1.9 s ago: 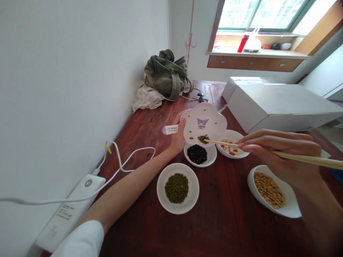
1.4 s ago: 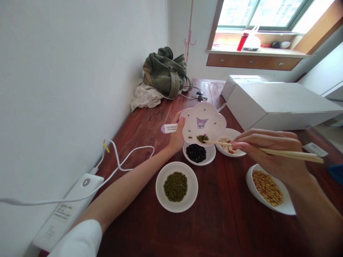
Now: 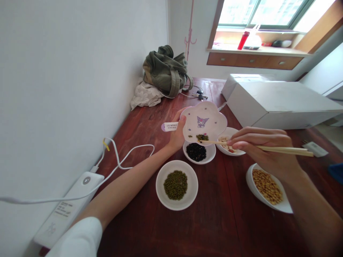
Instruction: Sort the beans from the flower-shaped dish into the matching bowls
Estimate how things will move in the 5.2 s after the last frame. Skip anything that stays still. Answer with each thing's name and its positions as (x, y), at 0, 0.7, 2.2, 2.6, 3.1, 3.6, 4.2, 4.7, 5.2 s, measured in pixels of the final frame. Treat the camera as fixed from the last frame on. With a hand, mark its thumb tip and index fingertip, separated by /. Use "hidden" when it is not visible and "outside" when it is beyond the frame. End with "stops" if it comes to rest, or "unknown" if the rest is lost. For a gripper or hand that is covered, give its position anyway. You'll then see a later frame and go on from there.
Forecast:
pair of wooden chopsticks: (257, 148) (268, 147) (265, 147) (268, 147) (268, 147) (268, 147) (264, 147) (263, 145) (269, 145)
right hand: (231, 144)/(229, 149) (240, 138)/(236, 145) (237, 139)/(234, 148) (239, 139)/(236, 149) (238, 140)/(236, 151) (237, 140)/(236, 150) (236, 140)/(234, 150) (235, 139)/(233, 148) (238, 137)/(236, 147)

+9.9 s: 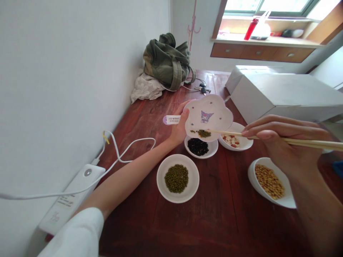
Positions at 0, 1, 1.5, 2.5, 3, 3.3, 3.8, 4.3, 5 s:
pair of wooden chopsticks: (281, 140) (265, 150) (265, 150) (261, 152) (261, 153) (267, 149) (270, 146) (261, 148) (256, 146)
right hand: (250, 129)/(244, 139) (231, 146)/(236, 146) (231, 148)/(237, 149) (230, 151)/(232, 150) (229, 151)/(232, 150) (235, 142)/(236, 144) (235, 138)/(239, 142) (230, 143)/(232, 146) (227, 143)/(231, 145)

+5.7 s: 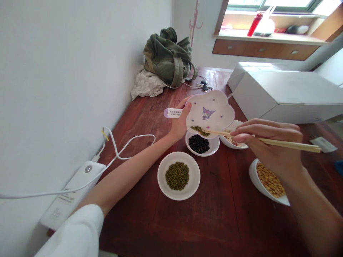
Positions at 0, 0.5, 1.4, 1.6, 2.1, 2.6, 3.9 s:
pair of wooden chopsticks: (260, 140) (261, 140) (258, 143) (255, 144) (252, 144) (251, 139) (251, 141)
right hand: (230, 136)/(231, 139) (232, 134)/(232, 138) (229, 139)/(229, 140) (228, 142)/(228, 142) (225, 141)/(225, 141) (226, 133)/(225, 137) (225, 136)/(224, 139)

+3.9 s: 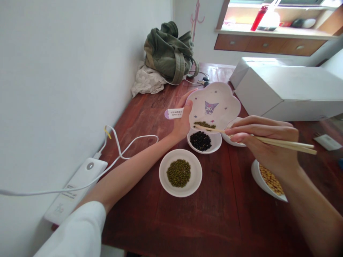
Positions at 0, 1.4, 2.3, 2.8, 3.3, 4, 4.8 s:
flower-shaped cartoon dish: (213, 108) (213, 108) (214, 107) (209, 105) (186, 105) (177, 154) (177, 163)
pair of wooden chopsticks: (255, 138) (264, 135) (259, 139) (293, 133) (313, 164) (229, 221) (218, 206)
left hand: (191, 100)/(199, 93) (191, 100)/(197, 87) (191, 99)/(200, 93) (187, 96)/(193, 92) (155, 90)/(165, 88) (153, 132)/(162, 125) (160, 134)/(161, 134)
right hand: (228, 134)/(227, 136) (239, 126)/(235, 132) (230, 135)/(229, 138) (260, 122)/(251, 127) (293, 156)/(256, 152) (209, 230)/(202, 201) (208, 220)/(203, 193)

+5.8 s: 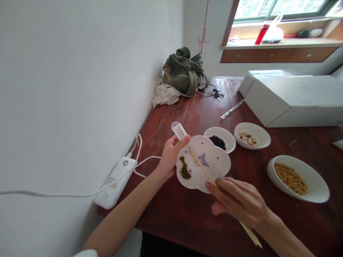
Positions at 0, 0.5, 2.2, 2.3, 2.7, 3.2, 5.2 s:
flower-shaped cartoon dish: (203, 163) (204, 162) (200, 144) (200, 144) (202, 146) stops
pair of wooden chopsticks: (224, 196) (223, 192) hidden hidden (262, 185) (256, 168) hidden
left hand: (192, 134)/(188, 141) (191, 134)/(187, 142) (176, 138)/(182, 134) (176, 138)/(181, 134) (178, 141)/(185, 137) (179, 143)/(185, 136) (179, 149)/(186, 136)
right hand: (212, 203)/(208, 186) (212, 191)/(212, 188) unknown

